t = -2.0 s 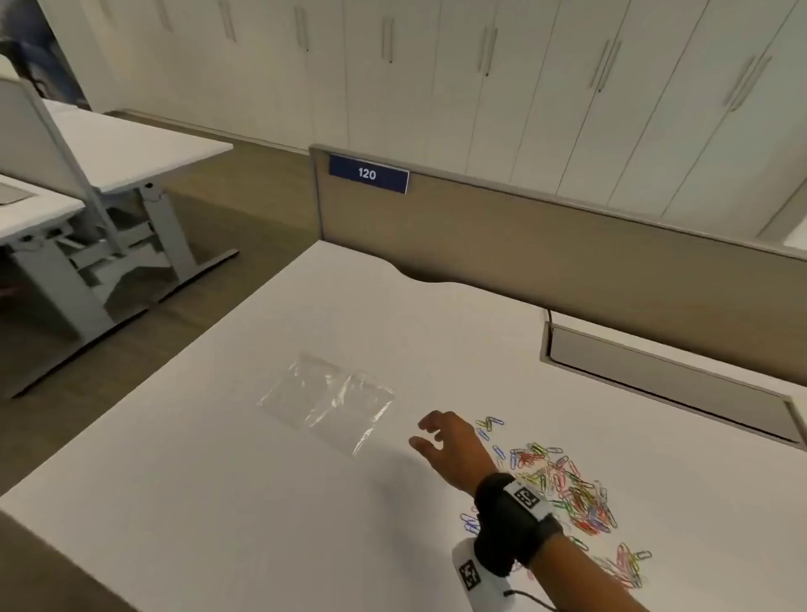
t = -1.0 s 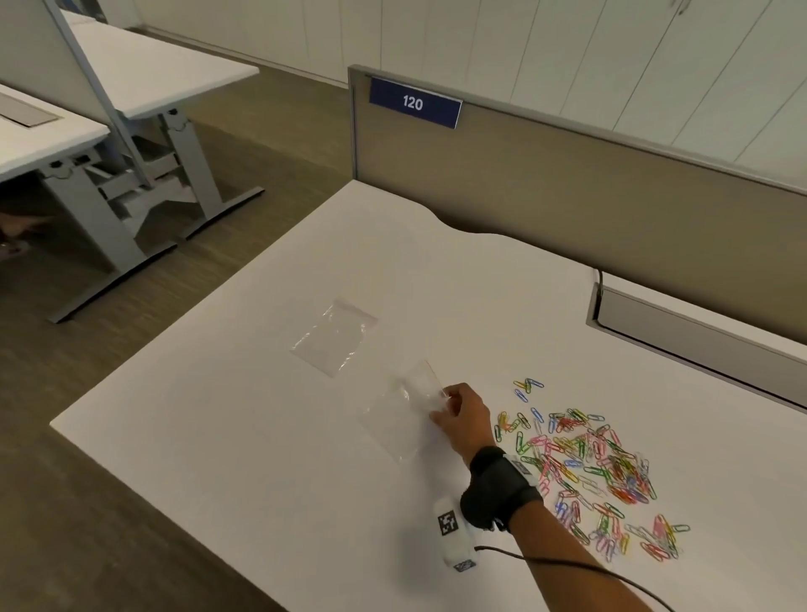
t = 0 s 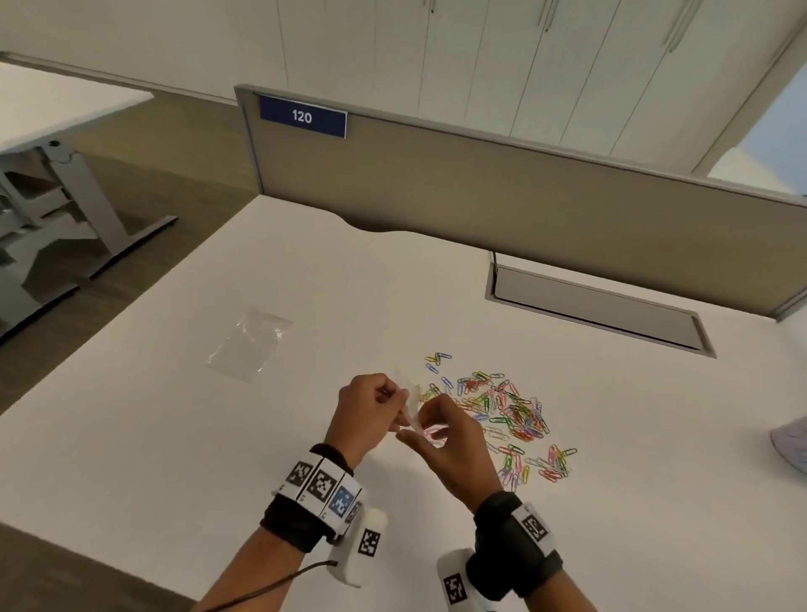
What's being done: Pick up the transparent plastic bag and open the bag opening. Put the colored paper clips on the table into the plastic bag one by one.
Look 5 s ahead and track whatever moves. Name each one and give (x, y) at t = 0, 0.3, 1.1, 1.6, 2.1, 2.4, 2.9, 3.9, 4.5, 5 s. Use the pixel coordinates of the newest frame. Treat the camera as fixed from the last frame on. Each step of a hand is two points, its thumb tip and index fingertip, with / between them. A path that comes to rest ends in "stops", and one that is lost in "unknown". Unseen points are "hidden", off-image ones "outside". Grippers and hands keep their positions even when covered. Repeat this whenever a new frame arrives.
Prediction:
transparent plastic zip bag: (407, 406) (422, 415) (435, 419) (461, 422) (474, 429) (479, 437) (490, 445) (488, 450) (487, 448) (484, 454)
left hand: (405, 391)/(402, 400) (423, 390)/(422, 396) (432, 398)/(427, 394) (459, 405)/(458, 411) (470, 411)/(470, 415) (477, 412)/(476, 418) (483, 413)/(485, 418) stops
right hand: (400, 429)/(420, 421) (424, 397)/(433, 393) (422, 423)/(428, 392) (506, 416)/(512, 395) (527, 423)/(518, 418) (535, 419)/(528, 414) (501, 418)/(499, 415) (494, 413)/(494, 411) (503, 417)/(497, 415) (502, 430)/(502, 412)

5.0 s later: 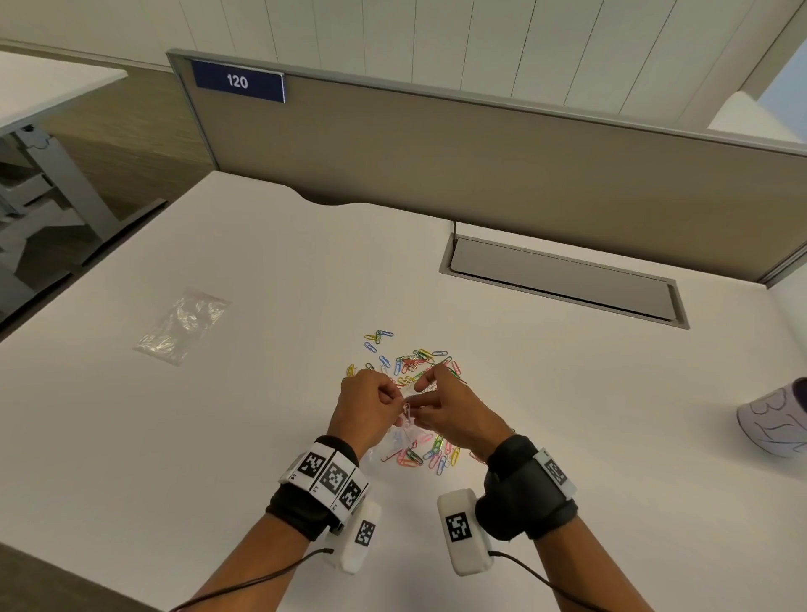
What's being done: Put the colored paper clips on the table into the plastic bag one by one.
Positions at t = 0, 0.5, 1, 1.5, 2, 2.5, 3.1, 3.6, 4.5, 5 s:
right hand: (417, 411)/(418, 392) (440, 453)/(452, 400) (447, 435)/(441, 430) (451, 437)/(450, 423) (443, 465)/(435, 385) (453, 420)/(448, 414) (413, 395)/(416, 393) (398, 395)/(394, 395) (451, 462)/(445, 400) (447, 429)/(448, 424)

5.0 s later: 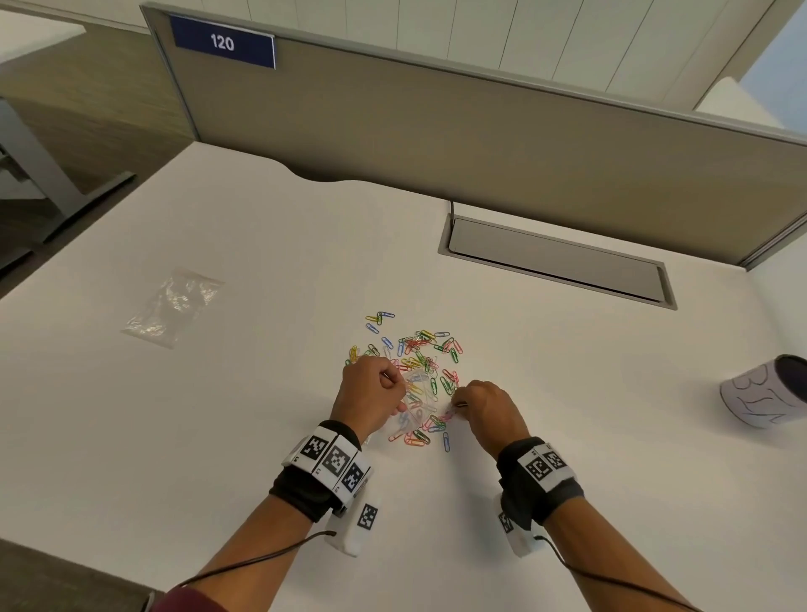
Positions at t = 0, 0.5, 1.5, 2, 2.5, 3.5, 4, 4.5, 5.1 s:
pile of colored paper clips: (422, 379) (419, 372) (425, 376) (416, 362) (417, 366) (416, 369) (416, 369) (416, 369) (413, 358)
left hand: (399, 384)/(401, 386) (403, 382)/(403, 384) (390, 382)/(393, 385) (392, 382)/(392, 385) (391, 381)/(392, 384) (394, 381)/(392, 383) (382, 381)/(382, 384) stops
right hand: (452, 408)/(452, 403) (427, 385)/(426, 377) (454, 448)/(465, 403) (417, 429)/(413, 387) (442, 390)/(436, 389) (418, 390)/(410, 384) (462, 455)/(476, 411) (424, 427)/(418, 372) (431, 394)/(429, 397)

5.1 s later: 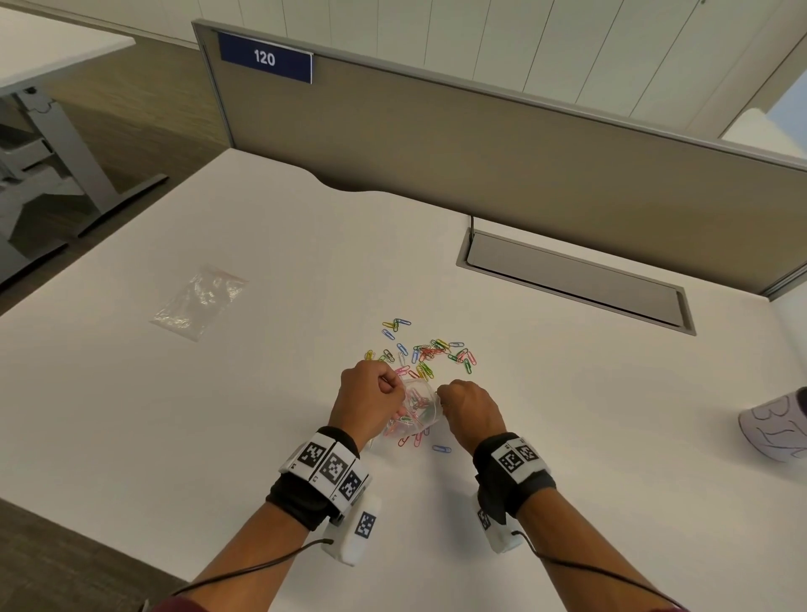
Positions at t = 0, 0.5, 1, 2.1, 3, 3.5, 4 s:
transparent plastic zip bag: (412, 410) (411, 409) (400, 418) (361, 404) (365, 407) (360, 413) (349, 409)
pile of colored paper clips: (429, 365) (432, 369) (424, 359) (415, 366) (408, 370) (409, 358) (409, 358)
left hand: (398, 386)/(399, 390) (398, 387)/(399, 389) (395, 385)/(394, 388) (346, 376)/(348, 381) (364, 378)/(362, 380) (371, 381)/(369, 380) (356, 372)/(354, 378)
right hand: (443, 402)/(441, 405) (460, 402)/(456, 397) (412, 392)/(412, 390) (393, 432)/(401, 383) (411, 384)/(414, 375) (386, 381)/(389, 386) (403, 376)/(383, 374)

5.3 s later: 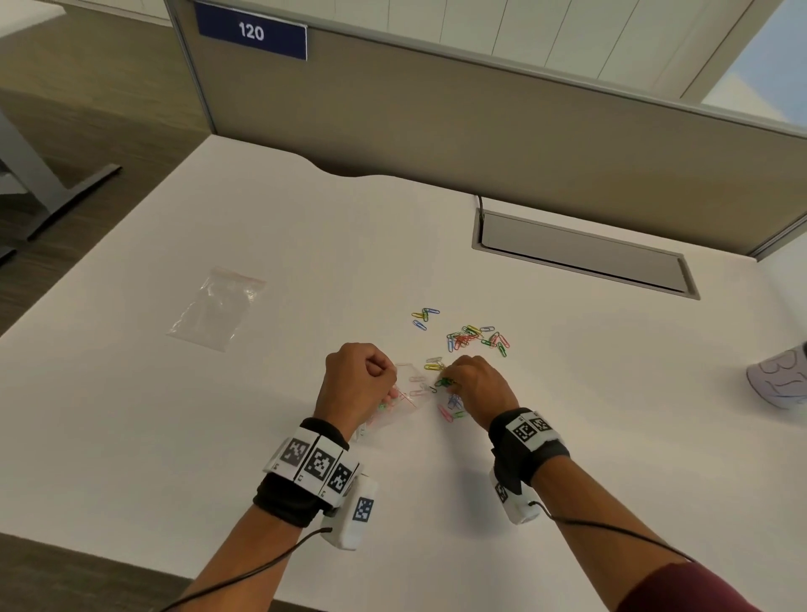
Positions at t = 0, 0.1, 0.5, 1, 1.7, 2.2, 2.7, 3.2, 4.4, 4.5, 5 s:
transparent plastic zip bag: (398, 396) (402, 396) (411, 396) (413, 402) (407, 412) (393, 400) (387, 394) (397, 395) (393, 391) (387, 385) (300, 375)
left hand: (390, 370)/(391, 374) (395, 371)/(396, 375) (403, 374)/(402, 378) (409, 377)/(408, 380) (412, 380)/(412, 381) (378, 371)/(381, 376) (375, 363)/(377, 367) (391, 365)/(393, 370) (378, 362)/(377, 366) (362, 359)/(363, 363) (282, 347)/(281, 349)
right hand: (451, 387)/(442, 377) (454, 386)/(448, 382) (462, 382)/(463, 375) (434, 405)/(434, 399) (442, 387)/(424, 382) (448, 412)/(448, 385) (432, 406)/(420, 391) (447, 396)/(438, 396) (438, 356)/(429, 353) (450, 359)/(438, 355) (327, 451)/(333, 400)

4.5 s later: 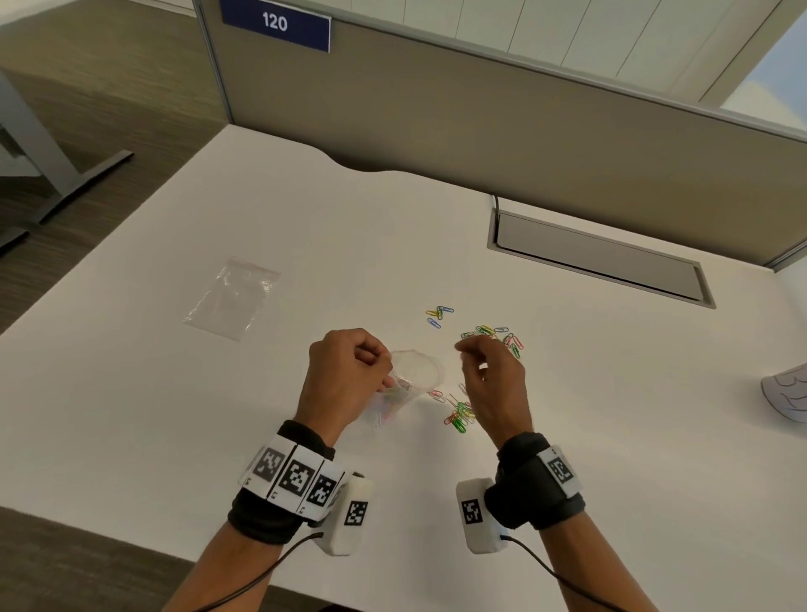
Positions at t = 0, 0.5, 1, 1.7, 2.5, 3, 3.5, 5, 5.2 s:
transparent plastic zip bag: (405, 382) (320, 369) (393, 378) (422, 386) (440, 383) (424, 390) (431, 381) (447, 395) (439, 389)
pile of colored paper clips: (479, 352) (479, 352) (472, 356) (489, 342) (489, 342) (489, 342) (450, 357) (470, 362) (472, 375)
left hand: (381, 355)/(381, 359) (303, 340)/(302, 342) (370, 350)/(372, 354) (406, 358)/(408, 361) (421, 365)/(423, 368) (417, 357)/(414, 362) (417, 365)/(417, 368) (431, 375)/(432, 379) (417, 364)/(419, 368)
right hand: (466, 359)/(455, 354) (340, 445)/(346, 394) (445, 412)/(464, 367) (442, 418)/(433, 387) (484, 365)/(482, 356) (437, 373)/(427, 367) (442, 338)/(434, 315) (466, 388)/(454, 352) (476, 377)/(467, 371)

